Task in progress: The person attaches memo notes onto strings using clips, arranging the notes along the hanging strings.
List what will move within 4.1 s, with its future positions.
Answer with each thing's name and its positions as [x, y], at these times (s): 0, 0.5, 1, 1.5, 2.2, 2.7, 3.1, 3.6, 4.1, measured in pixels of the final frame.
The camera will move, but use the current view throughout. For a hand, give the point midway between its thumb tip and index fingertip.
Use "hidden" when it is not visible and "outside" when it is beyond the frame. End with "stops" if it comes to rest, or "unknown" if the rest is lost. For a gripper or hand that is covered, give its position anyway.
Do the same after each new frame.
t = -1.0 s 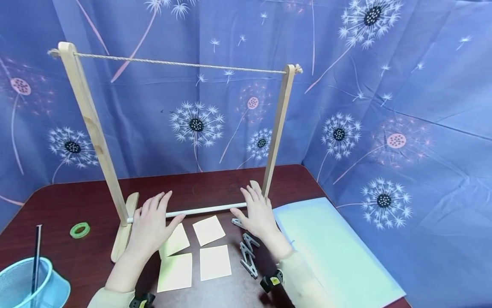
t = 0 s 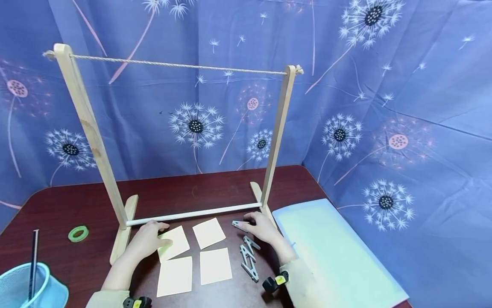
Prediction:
yellow memo note: [175, 243] [174, 243] [175, 244] [174, 245] [167, 240] [164, 230] [162, 216] [162, 212] [154, 208]
gray plastic clip: [239, 224] [241, 224] [241, 224] [241, 219] [243, 216] [243, 211] [242, 209] [245, 206] [239, 199]
left hand: [172, 234] [175, 237] [176, 237] [175, 238] [166, 230] [160, 221] [154, 212] [153, 209] [144, 205]
right hand: [244, 220] [244, 225] [246, 227] [246, 220] [247, 215] [247, 211] [248, 208] [250, 203] [244, 194]

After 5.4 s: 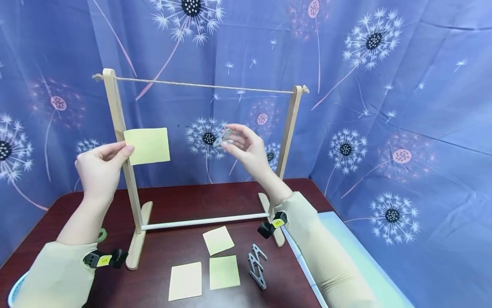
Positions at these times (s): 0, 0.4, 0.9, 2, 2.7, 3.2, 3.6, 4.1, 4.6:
yellow memo note: [147, 146] [145, 125] [142, 110] [142, 104] stops
gray plastic clip: [224, 138] [200, 102] [170, 66] [135, 62] [142, 70] [141, 74] [141, 77] [142, 80] [141, 81]
left hand: [131, 143] [130, 121] [126, 102] [123, 97] stops
right hand: [227, 135] [203, 99] [171, 63] [133, 52] [138, 58] [138, 63] [139, 66] stops

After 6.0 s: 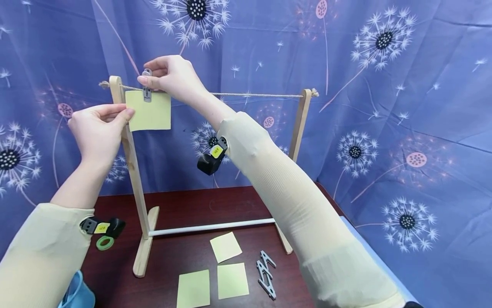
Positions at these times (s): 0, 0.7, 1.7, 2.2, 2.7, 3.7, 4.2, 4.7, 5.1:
left hand: [131, 104] [133, 102] [169, 151] [207, 194] [221, 227] [225, 243] [223, 246] stops
right hand: [143, 74] [152, 72] [218, 114] [246, 159] [262, 201] [280, 248] [276, 257] [276, 257] [275, 253]

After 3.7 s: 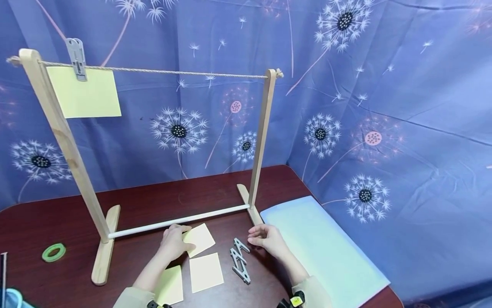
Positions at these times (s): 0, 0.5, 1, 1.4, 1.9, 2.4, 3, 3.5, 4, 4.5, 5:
yellow memo note: [200, 240] [198, 243] [196, 243] [196, 243] [197, 242] [197, 239] [196, 239] [194, 229] [193, 227] [195, 227] [193, 221]
gray plastic clip: [241, 246] [240, 245] [240, 246] [239, 243] [240, 245] [240, 245] [242, 234] [246, 228] stops
left hand: [195, 238] [194, 240] [191, 239] [190, 239] [190, 239] [190, 238] [190, 237] [188, 230] [188, 229] [189, 228] [188, 220]
right hand: [252, 236] [249, 245] [248, 245] [248, 241] [248, 240] [244, 246] [245, 238] [253, 227] stops

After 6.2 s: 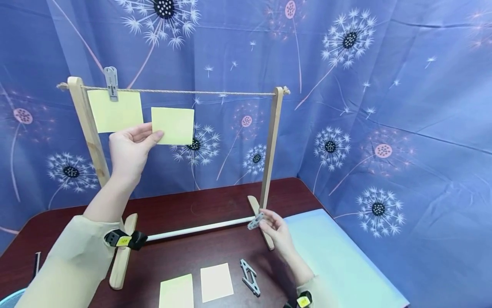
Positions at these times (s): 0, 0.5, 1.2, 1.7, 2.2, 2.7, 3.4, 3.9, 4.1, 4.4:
yellow memo note: [172, 126] [166, 117] [169, 117] [168, 113] stops
gray plastic clip: [256, 221] [243, 141] [179, 68] [168, 75] [166, 81] [163, 85] stops
left hand: [162, 128] [154, 120] [158, 119] [156, 116] stops
right hand: [263, 215] [248, 139] [180, 58] [164, 62] [160, 67] [158, 70] stops

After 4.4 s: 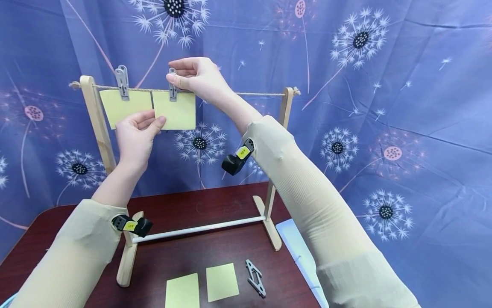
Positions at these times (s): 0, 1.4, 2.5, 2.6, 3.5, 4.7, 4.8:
yellow memo note: [182, 292] [182, 292] [182, 292] [182, 292] [183, 291] [185, 282] [187, 281]
left hand: [164, 114] [164, 130] [193, 228] [195, 235] [195, 279] [197, 267] [196, 267]
right hand: [170, 72] [203, 72] [250, 209] [252, 217] [259, 257] [264, 274] [264, 274]

